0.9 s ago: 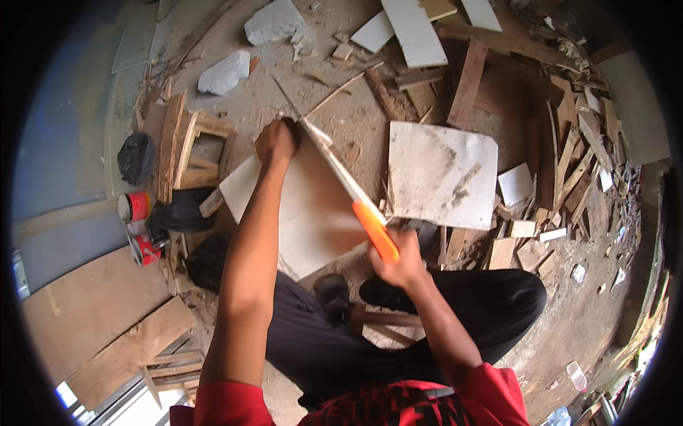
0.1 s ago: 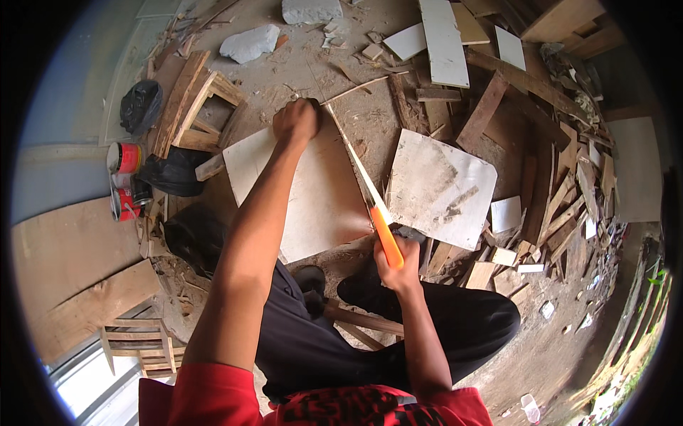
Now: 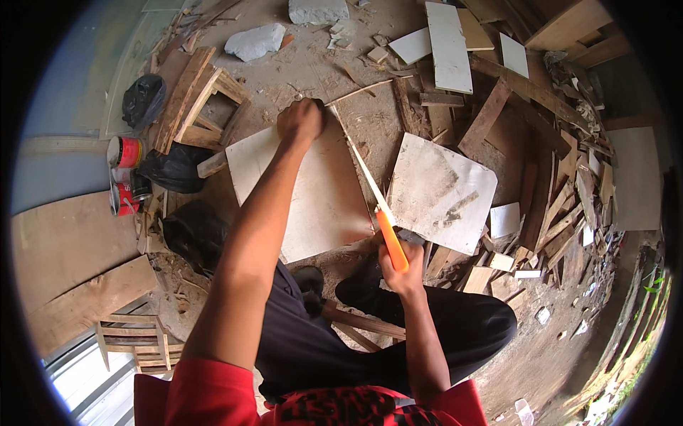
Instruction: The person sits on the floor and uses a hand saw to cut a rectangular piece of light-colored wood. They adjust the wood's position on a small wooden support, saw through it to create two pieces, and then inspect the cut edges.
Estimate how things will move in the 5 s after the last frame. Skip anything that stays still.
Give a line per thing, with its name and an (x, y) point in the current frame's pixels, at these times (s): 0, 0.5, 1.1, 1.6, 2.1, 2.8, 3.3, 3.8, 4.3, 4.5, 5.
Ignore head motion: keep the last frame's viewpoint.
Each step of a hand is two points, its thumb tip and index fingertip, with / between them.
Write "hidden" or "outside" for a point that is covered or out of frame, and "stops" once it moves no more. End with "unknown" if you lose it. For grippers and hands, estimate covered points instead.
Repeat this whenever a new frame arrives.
hand saw with orange handle: (371, 190) (373, 176) (365, 157) (426, 182) (434, 182) stops
claw hammer with wooden handle: hidden hidden hidden hidden hidden hidden hidden hidden (448, 293) (453, 310) (372, 124)
light-colored rectangular wooden board: (305, 189) (308, 190) (316, 188) (305, 182) (296, 185) (290, 185) (294, 179) (298, 176) (306, 180) (304, 182) (310, 182)
left hand: (309, 105)/(308, 108) (315, 109)/(315, 112) (323, 103)/(321, 109) (317, 97)/(310, 109) (307, 97)/(297, 110) (303, 95)/(290, 103) (309, 86)/(297, 100) (314, 89)/(300, 102) (314, 94)/(307, 107) (313, 96)/(307, 110) (318, 98)/(314, 114)
right hand: (384, 251)/(384, 253) (380, 226)/(381, 233) (368, 200)/(377, 214) (425, 240)/(434, 230) (333, 123)/(334, 125) (361, 183)/(356, 195) (418, 255)/(430, 256) (414, 252)/(430, 251) (448, 316)/(450, 324) (451, 337)/(446, 348) (379, 151)/(385, 145)

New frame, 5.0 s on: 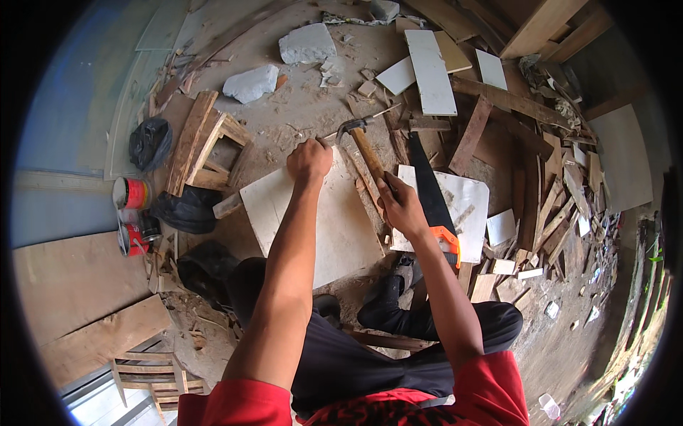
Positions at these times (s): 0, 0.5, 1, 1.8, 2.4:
claw hammer with wooden handle: (370, 160) (369, 157) (374, 166) (374, 170) (395, 222)
right hand: (380, 184)/(383, 177) (382, 183)/(383, 178) (386, 195)/(389, 189) (383, 198)/(381, 193) (408, 253)/(407, 246)

